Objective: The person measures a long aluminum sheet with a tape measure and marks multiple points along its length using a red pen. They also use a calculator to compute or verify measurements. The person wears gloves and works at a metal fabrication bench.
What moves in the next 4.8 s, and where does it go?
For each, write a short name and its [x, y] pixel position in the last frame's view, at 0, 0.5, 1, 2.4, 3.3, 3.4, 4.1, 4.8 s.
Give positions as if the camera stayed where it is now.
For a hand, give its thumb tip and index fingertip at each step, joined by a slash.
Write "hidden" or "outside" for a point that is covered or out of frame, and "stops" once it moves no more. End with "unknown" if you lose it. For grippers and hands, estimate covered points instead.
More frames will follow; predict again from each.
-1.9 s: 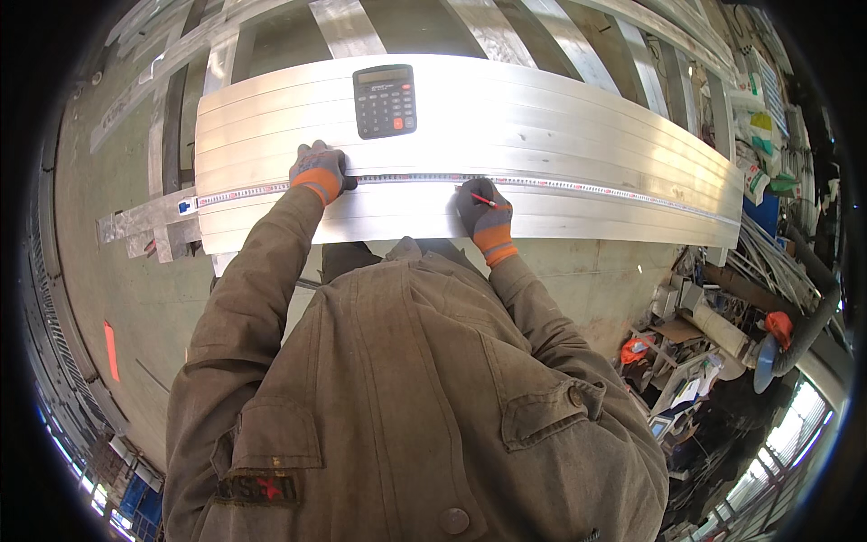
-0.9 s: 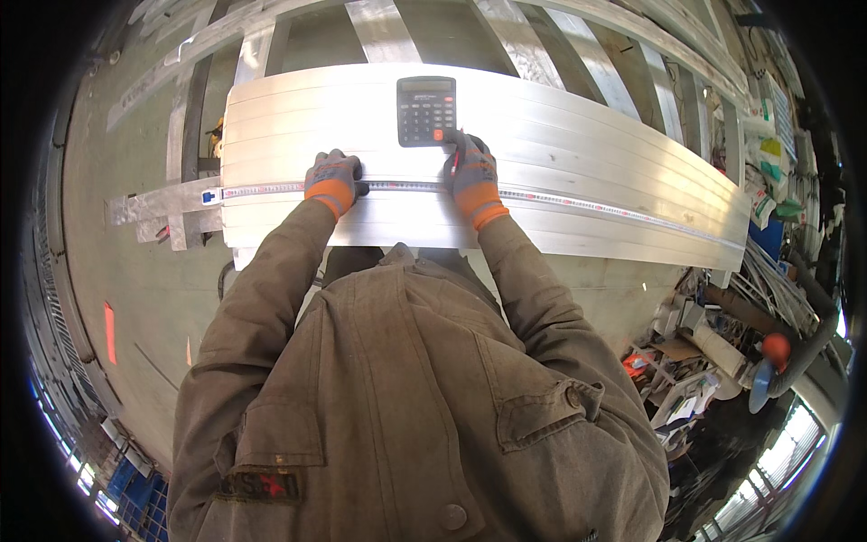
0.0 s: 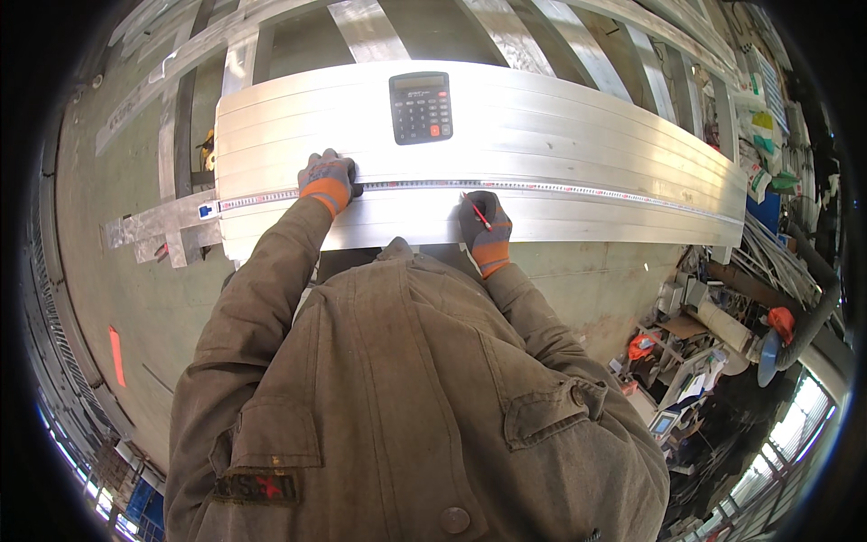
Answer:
red pen: [478, 213] [479, 210] [477, 209] [479, 205] [466, 155] [470, 178] [441, 215] [460, 214]
left hand: [355, 190]/[348, 179] [354, 188]/[348, 178] [353, 189]/[348, 179] [355, 190]/[347, 181] [358, 191]/[346, 180] [348, 191]/[338, 179] [321, 193]/[307, 179] [318, 194]/[310, 186]
right hand: [467, 201]/[470, 201] [463, 199]/[466, 198] [459, 199]/[462, 196] [459, 198]/[463, 196] [457, 151]/[455, 133] [458, 164]/[460, 147] [430, 202]/[435, 197] [444, 198]/[446, 200]

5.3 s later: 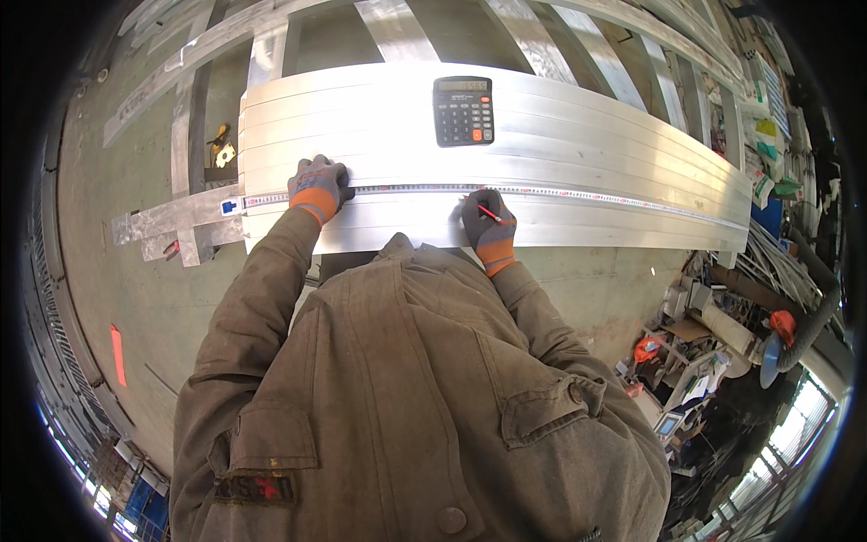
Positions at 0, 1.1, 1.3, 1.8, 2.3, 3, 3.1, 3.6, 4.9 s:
red pen: [488, 211] [481, 209] [481, 209] [482, 206] [504, 168] [457, 214] stops
right hand: [470, 199]/[471, 200] [462, 199]/[466, 200] [461, 198]/[465, 199] [463, 200]/[466, 200] [496, 161]/[493, 146] [442, 201]/[442, 193] [436, 203]/[439, 195] [431, 208]/[434, 205] [432, 201]/[435, 198]

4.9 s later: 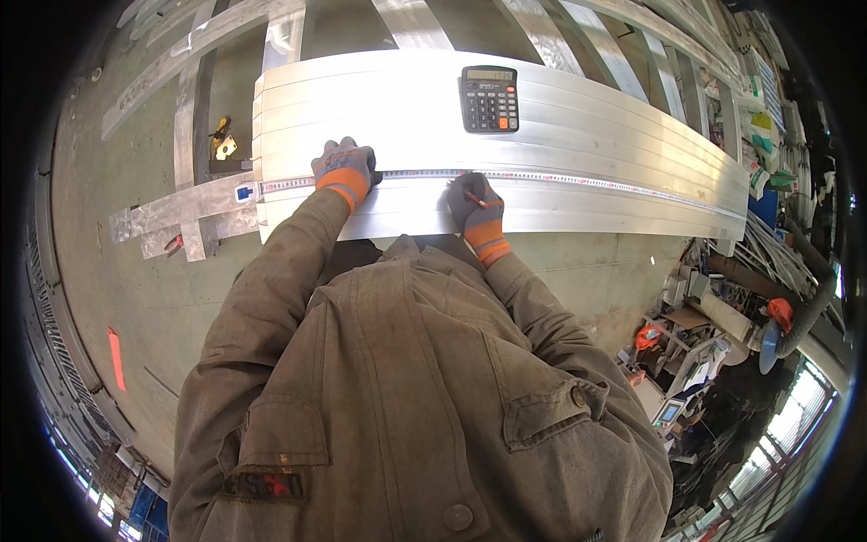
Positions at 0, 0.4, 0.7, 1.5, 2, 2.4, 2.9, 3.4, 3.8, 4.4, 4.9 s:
red pen: [475, 199] [477, 198] [478, 199] [475, 197] [473, 195] [474, 195] [498, 191] [519, 146] [453, 202] [436, 205] [434, 202]
left hand: [377, 175]/[368, 171] [379, 178]/[368, 172] [378, 175]/[368, 170] [375, 175]/[368, 169] [380, 178]/[368, 170] [379, 178]/[367, 170] [378, 179]/[368, 171] [364, 179]/[352, 168] [343, 184]/[332, 172] stops
right hand: [456, 187]/[459, 184] [458, 188]/[458, 181] [457, 187]/[458, 182] [454, 186]/[459, 182] [451, 189]/[457, 182] [451, 186]/[457, 184] [483, 173]/[480, 166] [516, 139]/[514, 123] [441, 188]/[440, 177] [420, 194]/[425, 189] [415, 189]/[420, 188]

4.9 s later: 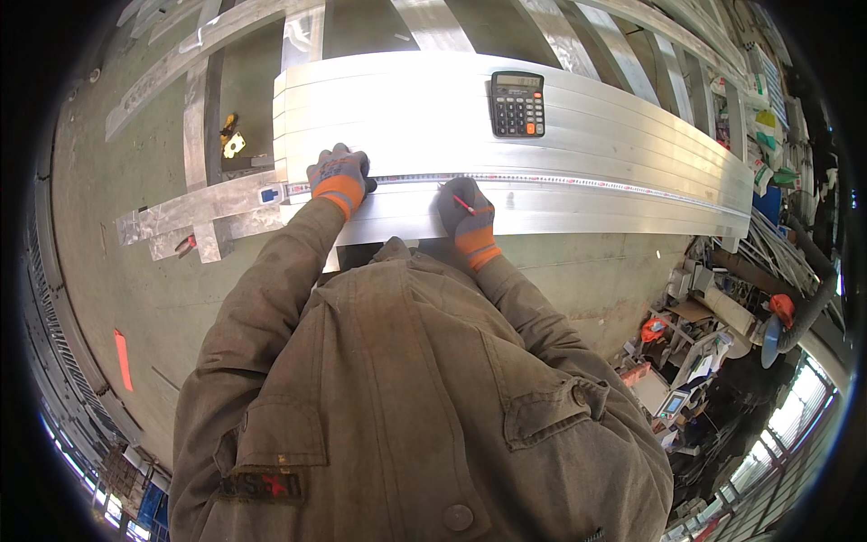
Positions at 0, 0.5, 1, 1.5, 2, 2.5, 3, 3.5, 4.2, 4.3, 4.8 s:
red pen: [463, 205] [464, 204] [466, 202] [466, 200] [464, 200] [464, 199] [467, 199] [547, 149] [447, 211] [441, 210] [430, 206]
right hand: [445, 192]/[449, 190] [447, 189]/[450, 189] [447, 190]/[451, 189] [448, 190]/[451, 188] [445, 190]/[449, 189] [444, 190]/[448, 188] [450, 189]/[450, 186] [543, 144]/[545, 127] [433, 196]/[436, 184] [421, 197]/[426, 186] [414, 196]/[417, 193]

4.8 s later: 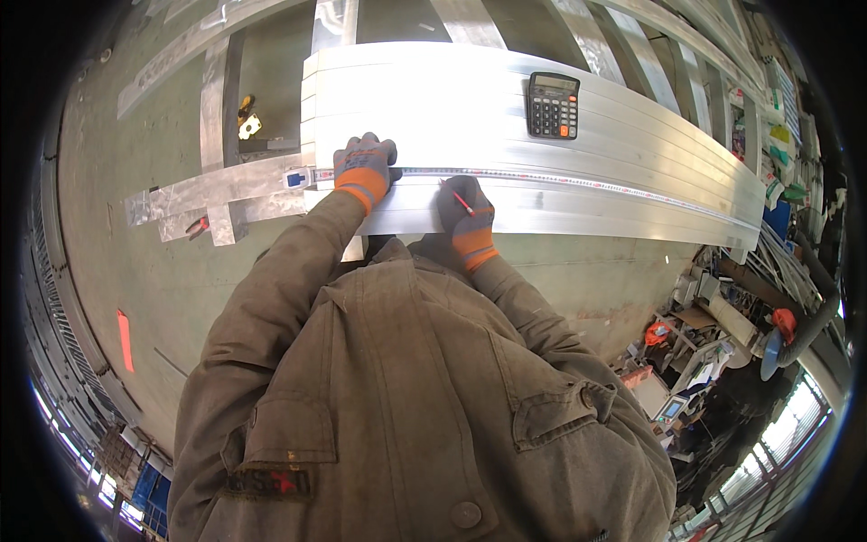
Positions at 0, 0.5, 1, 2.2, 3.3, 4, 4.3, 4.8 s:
red pen: [461, 201] [455, 199] [453, 197] [576, 159] [459, 221] [475, 212] [528, 180] [574, 147]
left hand: [397, 175]/[388, 163] [398, 171]/[388, 161] [397, 172]/[388, 162] [393, 174]/[383, 162] [367, 170]/[359, 156] [371, 173]/[349, 156] stops
right hand: [445, 189]/[448, 187] [438, 187]/[442, 185] [437, 186]/[441, 185] [566, 151]/[572, 134] [447, 204]/[448, 190] [464, 198]/[459, 189] [520, 170]/[522, 157] [566, 144]/[582, 130]

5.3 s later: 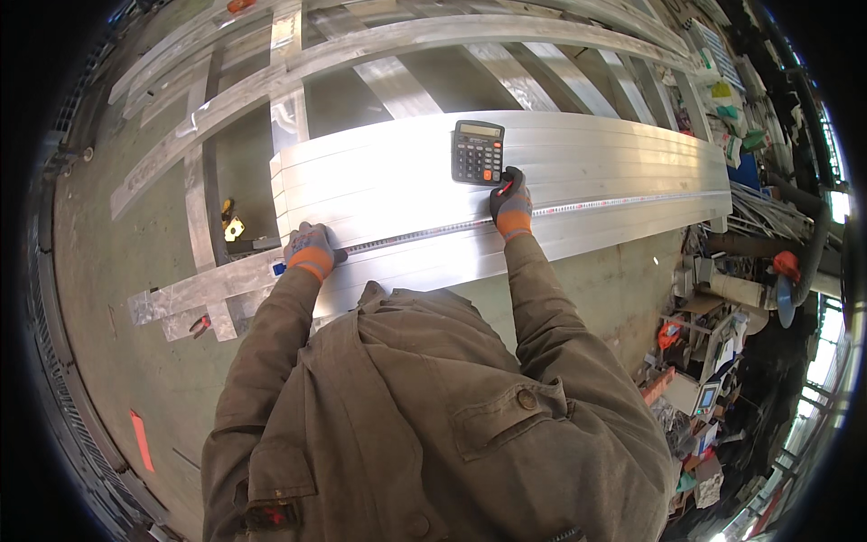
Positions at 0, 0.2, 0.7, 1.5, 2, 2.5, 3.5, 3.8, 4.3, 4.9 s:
red pen: [507, 187] [504, 188] [504, 188] [505, 186] [505, 163] [489, 182] [493, 180] [494, 181] [489, 173] [485, 175]
right hand: [498, 188]/[507, 169] [493, 186]/[506, 169] [490, 181]/[500, 169] [496, 182]/[503, 169] [491, 167]/[501, 147] [482, 177]/[489, 162] [485, 175]/[489, 164] [486, 175]/[491, 166] [480, 171]/[485, 156] [480, 169]/[481, 159]

